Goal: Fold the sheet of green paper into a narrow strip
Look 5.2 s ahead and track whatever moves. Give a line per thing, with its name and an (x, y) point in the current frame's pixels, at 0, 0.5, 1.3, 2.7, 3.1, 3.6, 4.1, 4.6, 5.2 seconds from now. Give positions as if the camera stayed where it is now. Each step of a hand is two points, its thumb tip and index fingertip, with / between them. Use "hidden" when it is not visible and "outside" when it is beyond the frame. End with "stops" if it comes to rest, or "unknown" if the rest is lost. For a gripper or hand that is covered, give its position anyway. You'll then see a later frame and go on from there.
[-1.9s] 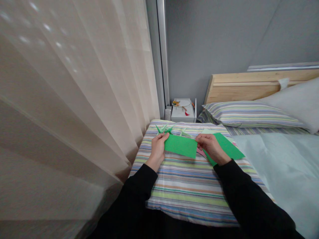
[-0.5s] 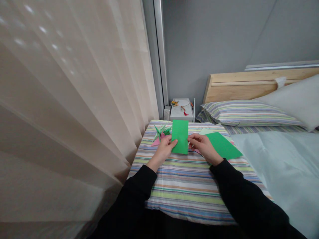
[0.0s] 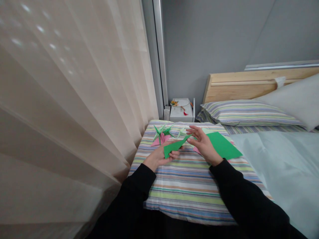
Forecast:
folded green paper sheet: (175, 146) (177, 152) (181, 144) (185, 143) (183, 137) (183, 150) (182, 153) stops
left hand: (178, 140)/(182, 143) (180, 139)/(191, 150) (182, 140)/(180, 136) (180, 142)/(180, 136) (168, 129)/(175, 133) (179, 140)/(178, 139) (179, 139)/(177, 139) (180, 140)/(178, 134) (180, 139)/(178, 135)
right hand: (187, 139)/(189, 130) (188, 139)/(190, 141) (184, 142)/(188, 139) (188, 142)/(186, 139) (193, 141)/(186, 136) (189, 137)/(184, 138) (185, 143)/(184, 147) (186, 141)/(187, 146) (185, 142)/(190, 148)

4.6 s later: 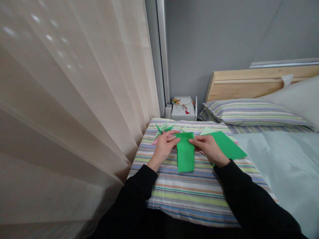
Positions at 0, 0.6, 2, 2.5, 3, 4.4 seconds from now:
folded green paper sheet: (185, 152) (185, 153) (192, 160) (187, 158) (186, 153) (181, 146)
left hand: (182, 139)/(180, 133) (182, 138)/(180, 134) (187, 145)/(184, 141) (180, 138)/(178, 139) (182, 141)/(179, 143) (178, 135)/(176, 143)
right hand: (188, 140)/(189, 145) (187, 141)/(192, 147) (186, 143)/(194, 150) (183, 149)/(193, 154) (185, 146)/(182, 137) (184, 142)/(186, 148)

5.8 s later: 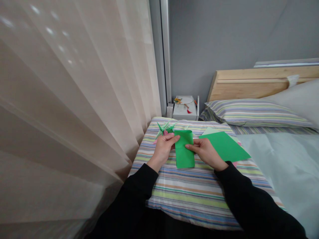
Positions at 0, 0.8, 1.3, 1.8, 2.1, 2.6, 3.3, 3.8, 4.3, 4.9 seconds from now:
folded green paper sheet: (184, 149) (183, 153) (186, 152) (186, 154) (187, 153) (186, 150) (188, 147) (195, 166) (185, 148) (186, 134)
left hand: (181, 136)/(179, 141) (185, 139)/(175, 148) (186, 139)/(184, 144) (187, 140)/(185, 144) (187, 140)/(185, 145) (185, 138)/(183, 143) (184, 138)/(182, 144) (189, 143)/(187, 147) (173, 132)/(173, 134) (180, 134)/(183, 139)
right hand: (184, 146)/(183, 148) (187, 143)/(192, 137) (189, 140)/(196, 143) (190, 140)/(196, 142) (190, 139)/(196, 136) (191, 137)/(191, 139) (193, 135)/(193, 140) (185, 147)/(188, 154) (194, 140)/(202, 149) (191, 137)/(193, 141)

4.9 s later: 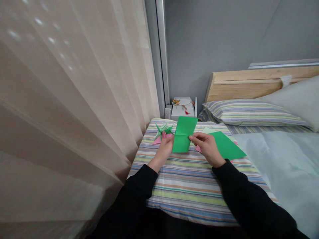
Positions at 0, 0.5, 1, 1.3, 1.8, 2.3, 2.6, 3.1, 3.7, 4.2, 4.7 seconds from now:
folded green paper sheet: (184, 135) (184, 140) (183, 141) (183, 146) (184, 152) (186, 143) (187, 137) (186, 136) (186, 136) (189, 134) (190, 134)
left hand: (178, 134)/(182, 140) (182, 138)/(180, 143) (182, 140)/(180, 145) (182, 140)/(178, 145) (180, 138)/(177, 132) (185, 142)/(181, 139) (178, 135)/(174, 134) (177, 135)/(174, 131) (175, 134)/(171, 131) (180, 136)/(175, 131) (184, 144)/(182, 131)
right hand: (188, 137)/(191, 141) (187, 138)/(192, 143) (185, 141)/(190, 147) (184, 144)/(190, 150) (184, 148)/(188, 153) (187, 139)/(193, 146) (186, 141)/(191, 146) (186, 141)/(188, 143) (185, 141)/(187, 142) (189, 138)/(193, 140) (186, 142)/(189, 145)

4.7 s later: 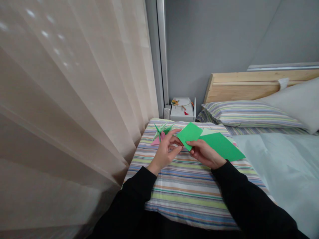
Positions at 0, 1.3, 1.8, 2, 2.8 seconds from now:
folded green paper sheet: (189, 135) (179, 153) (187, 155) (190, 167) (178, 142)
left hand: (183, 146)/(182, 132) (179, 138)/(176, 145) (186, 145)/(184, 147) (186, 146)/(184, 148) (166, 132)/(165, 135)
right hand: (185, 143)/(188, 146) (186, 141)/(191, 150) (187, 138)/(191, 147) (182, 145)/(188, 153) (194, 134)/(195, 144)

